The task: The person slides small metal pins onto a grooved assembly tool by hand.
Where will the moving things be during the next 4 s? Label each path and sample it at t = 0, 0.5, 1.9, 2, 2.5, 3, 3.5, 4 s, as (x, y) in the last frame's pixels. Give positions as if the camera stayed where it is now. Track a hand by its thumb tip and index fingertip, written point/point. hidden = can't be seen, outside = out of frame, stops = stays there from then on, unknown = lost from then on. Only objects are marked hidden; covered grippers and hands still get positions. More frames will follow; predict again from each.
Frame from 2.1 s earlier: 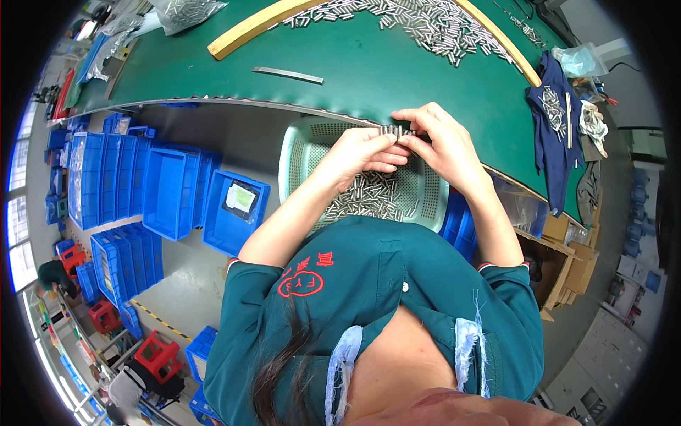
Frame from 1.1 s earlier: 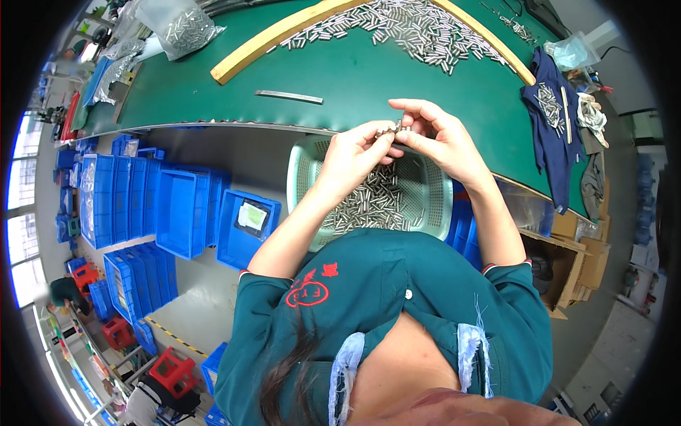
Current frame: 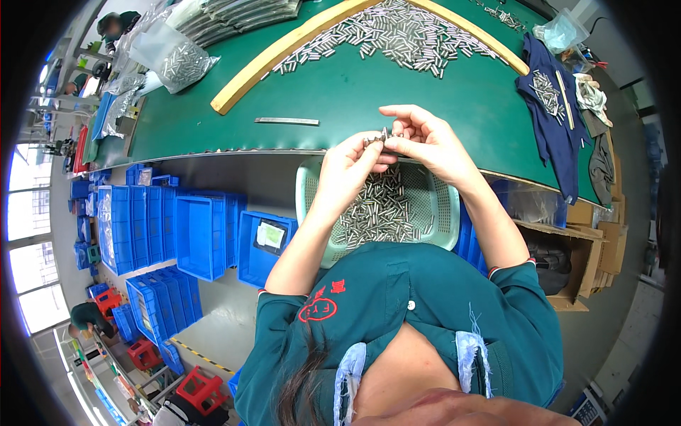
handful of metal pins: (381, 137) (383, 124) (380, 136) (379, 137) (377, 145) (379, 147) stops
left hand: (378, 142)/(387, 134) (379, 122)/(389, 121) (376, 138)/(388, 134) (376, 139)/(387, 136) (380, 148)/(388, 142) (381, 151)/(391, 146) (381, 151)/(389, 146) (383, 156)/(391, 152)
right hand: (388, 143)/(378, 112) (396, 120)/(385, 99) (392, 144)/(384, 126) (393, 146)/(384, 132) (391, 152)/(386, 140) (393, 152)/(383, 122) (394, 156)/(382, 122) (392, 154)/(378, 126)

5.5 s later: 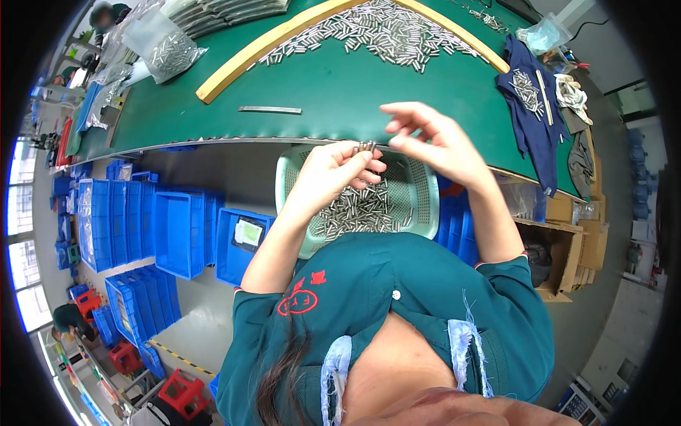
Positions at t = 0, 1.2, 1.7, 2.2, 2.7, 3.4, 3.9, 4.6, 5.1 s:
green plastic basket of pins: (358, 201) (358, 201) (358, 201) (358, 201) (359, 194) (364, 189) (342, 194) (309, 208) (350, 202)
handful of metal pins: (364, 147) (372, 164) (366, 179) hidden hidden hidden hidden hidden hidden
left hand: (368, 150)/(376, 153) (378, 171)/(384, 174) (377, 189)/(376, 171) (305, 190)/(303, 168) (295, 199)/(292, 186) (300, 188)/(300, 174) (277, 202)/(276, 191) (250, 232)/(247, 218) (282, 208)/(283, 193)
right hand: (396, 142)/(384, 111) (379, 166)/(370, 151) (371, 179)/(367, 171) (385, 186)/(379, 185) (443, 174)/(445, 159) (431, 186)/(432, 163) (403, 183)/(403, 159) (364, 185)/(360, 161) (414, 199)/(417, 174)

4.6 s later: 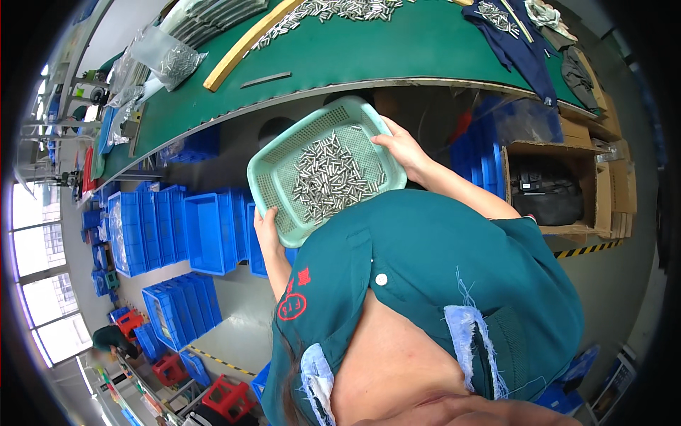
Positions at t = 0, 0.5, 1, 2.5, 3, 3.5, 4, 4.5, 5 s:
green plastic basket of pins: (326, 173) (364, 162) (368, 167) (379, 178) (376, 176) (371, 172) (357, 152) stops
large pile of metal pins: (346, 7) (346, 7) (346, 7) (330, 2) (352, 17) (336, 20) (348, 22) stops
left hand: (274, 208)/(270, 196) (301, 179)/(301, 166) (304, 178)/(303, 171) (311, 174)/(310, 170) (307, 174)/(307, 170) (298, 172)/(290, 164) (310, 102)/(308, 90) (367, 78)/(370, 66) (343, 67)/(343, 58)
right hand: (372, 138)/(365, 119) (424, 143)/(423, 122) (453, 131)/(449, 118) (360, 39)/(349, 6) (354, 21)/(348, 6) (353, 23)/(347, 4) (400, 66)/(399, 58) (390, 73)/(393, 65) (375, 80)/(371, 67)

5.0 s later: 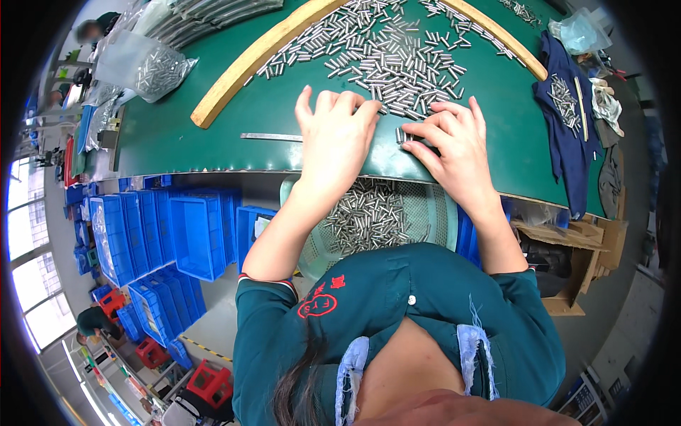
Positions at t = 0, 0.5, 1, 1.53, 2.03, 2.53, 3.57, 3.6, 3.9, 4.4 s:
row of metal pins: (403, 135) (403, 134) (402, 136) (401, 147) (400, 148) (407, 147) (324, 140) stops
left hand: (372, 120)/(374, 107) (381, 144)/(387, 132) (372, 136)/(371, 126) (381, 159)/(382, 148) (377, 159)/(382, 148) (377, 161)/(384, 150) (288, 151)/(290, 136) (288, 150)/(290, 136) (319, 140)/(322, 124) (371, 129)/(376, 117)
right hand: (408, 147)/(408, 129) (402, 146)/(406, 122) (402, 150)/(406, 127) (397, 159)/(399, 135) (414, 162)/(428, 137) (417, 164)/(429, 142) (357, 145)/(358, 120) (366, 144)/(366, 119) (424, 135)/(425, 120) (410, 129)/(413, 121)

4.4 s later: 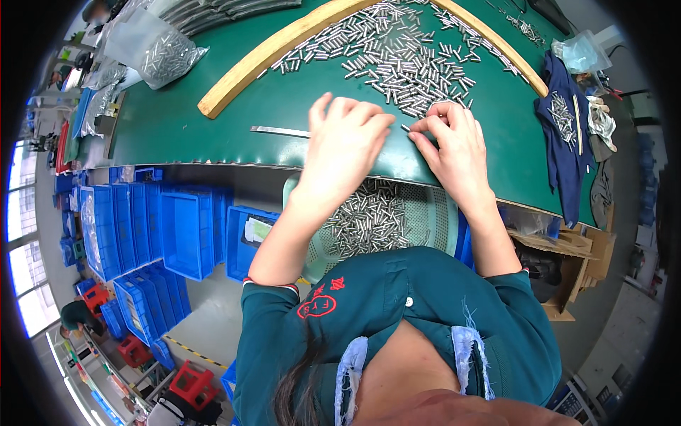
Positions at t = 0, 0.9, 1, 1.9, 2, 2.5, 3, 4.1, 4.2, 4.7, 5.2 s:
row of metal pins: hidden (438, 153) (437, 148) (424, 150) (427, 152) (431, 153) (370, 146) hidden hidden hidden hidden
left hand: (381, 132)/(387, 121) (412, 131)/(411, 122) (410, 137)/(411, 128) (399, 153)/(407, 144) (402, 158)/(412, 148) (362, 152)/(380, 137) (338, 152)/(341, 129) (377, 132)/(384, 113) (382, 111)/(392, 94) (400, 128)/(404, 111) (396, 139)/(405, 129)
right hand: (417, 135)/(421, 127) (425, 158)/(434, 147) (427, 156)/(436, 145) (441, 168)/(453, 149) (445, 168)/(458, 153) (428, 165)/(441, 148) (367, 159)/(369, 132) (419, 125)/(419, 98) (416, 128)/(415, 102) (440, 146)/(438, 134) (431, 148)/(433, 133)

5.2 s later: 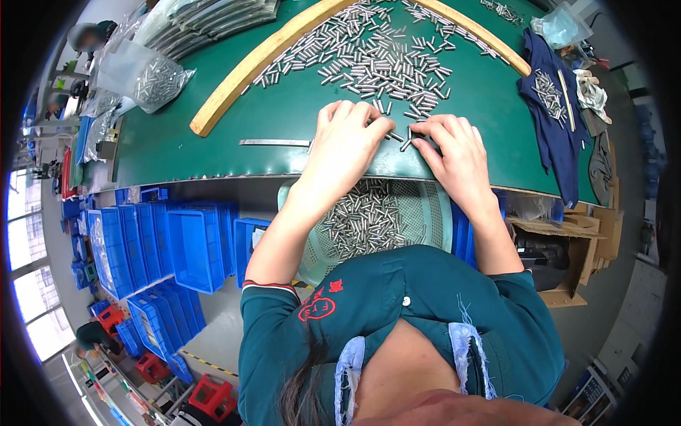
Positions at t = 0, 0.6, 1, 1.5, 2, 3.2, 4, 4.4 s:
row of metal pins: hidden hidden (409, 150) (404, 150) (399, 151) (368, 149) stops
left hand: (381, 138)/(388, 127) (387, 141)/(396, 132) (385, 136)/(385, 123) (381, 159)/(385, 148) (377, 155)/(376, 149) (353, 150)/(356, 140) (366, 118)/(372, 107) (367, 118)/(370, 108)
right hand: (416, 143)/(416, 128) (418, 157)/(417, 146) (405, 159)/(409, 143) (404, 157)/(406, 141) (420, 160)/(430, 144) (422, 126)/(425, 111) (422, 144)/(422, 131) (415, 150)/(422, 142)

